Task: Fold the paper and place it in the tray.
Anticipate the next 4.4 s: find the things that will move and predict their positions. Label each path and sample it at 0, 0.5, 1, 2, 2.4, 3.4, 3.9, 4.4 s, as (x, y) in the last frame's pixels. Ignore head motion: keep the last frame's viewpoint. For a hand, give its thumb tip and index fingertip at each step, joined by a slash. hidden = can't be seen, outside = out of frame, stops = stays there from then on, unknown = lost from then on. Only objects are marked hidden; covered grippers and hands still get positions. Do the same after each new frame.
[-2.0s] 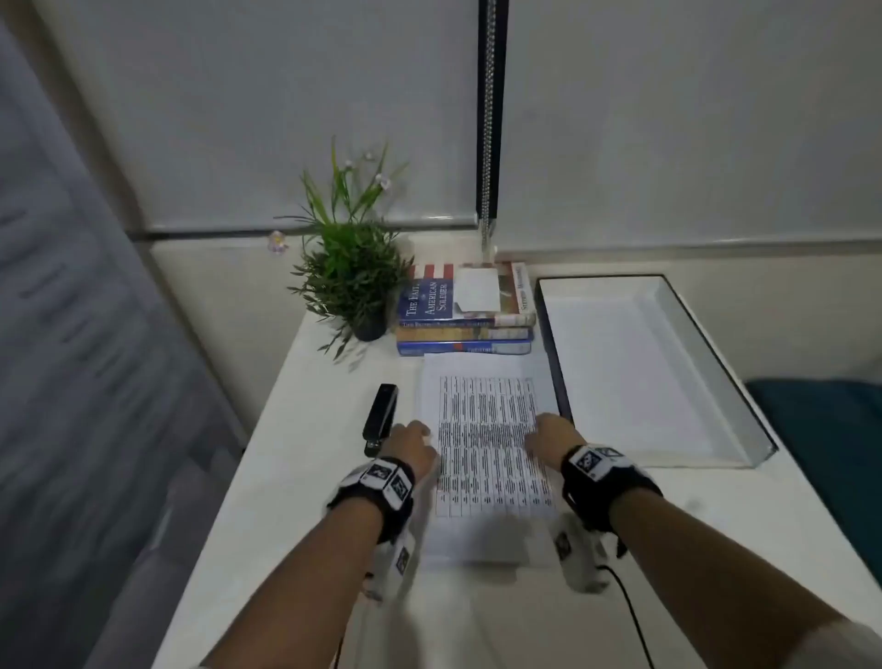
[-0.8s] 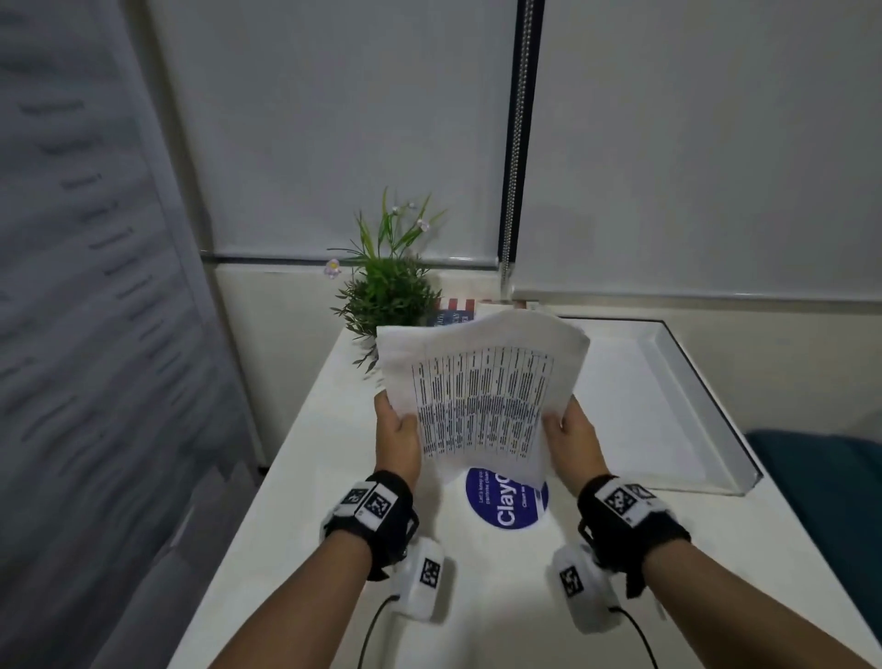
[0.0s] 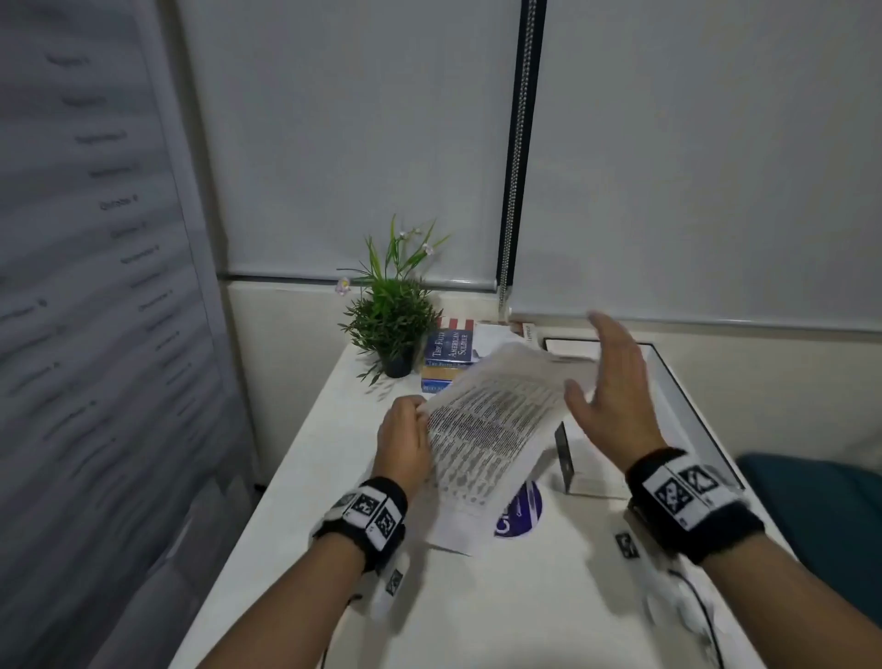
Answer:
stack of printed paper sheets: (488, 435) (497, 476) (467, 491) (524, 534) (473, 531) (346, 570) (448, 528) (515, 520)
black stapler: (406, 432) (406, 432) (406, 432) (406, 432) (405, 434) (403, 439) (493, 382) (535, 348)
left hand: (423, 406)/(425, 406) (377, 438)/(369, 433) (372, 490)/(371, 470) (460, 470)/(443, 424) (395, 473)/(408, 470) (255, 542)/(263, 555) (378, 477)/(387, 494) (459, 449)/(464, 458)
right hand: (572, 379)/(586, 318) (594, 421)/(589, 418) (565, 515)/(568, 516) (580, 428)/(570, 444) (543, 462)/(555, 426) (388, 449)/(413, 442) (484, 390)/(488, 386) (514, 355)/(541, 347)

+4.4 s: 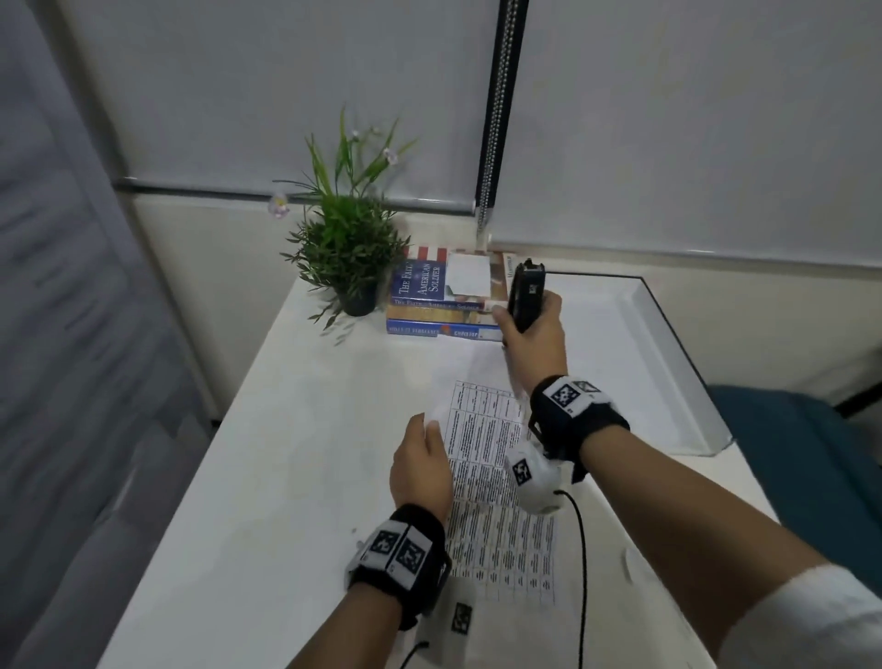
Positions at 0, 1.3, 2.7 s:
stack of printed paper sheets: (493, 494) (377, 429) (623, 340)
black stapler: (525, 295) (494, 357) (505, 365)
left hand: (429, 415)/(435, 422) (307, 374)/(316, 390) (564, 385)/(552, 381)
right hand: (498, 302)/(530, 291) (489, 350)/(504, 355) (702, 382)/(709, 371)

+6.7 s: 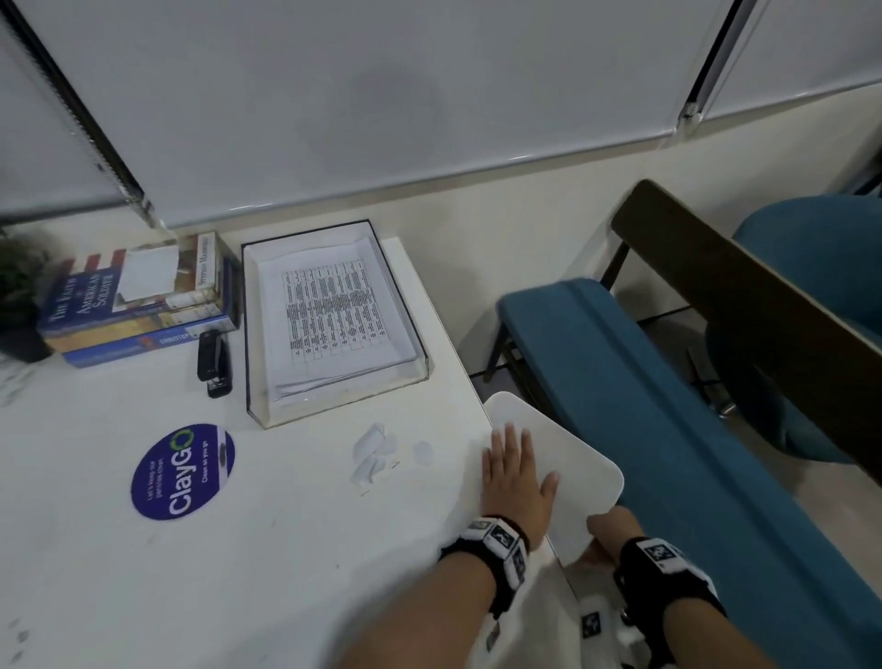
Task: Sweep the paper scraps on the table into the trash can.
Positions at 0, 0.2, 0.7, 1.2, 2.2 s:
white paper scraps: (382, 457) (416, 463) (499, 477) hidden hidden
left hand: (522, 444)/(502, 429) (413, 425)/(384, 400) (494, 493)/(465, 455) (586, 456)/(551, 433) unknown
right hand: (596, 529)/(594, 529) (602, 538)/(596, 546) (601, 547)/(602, 550) (604, 546)/(597, 553) unknown

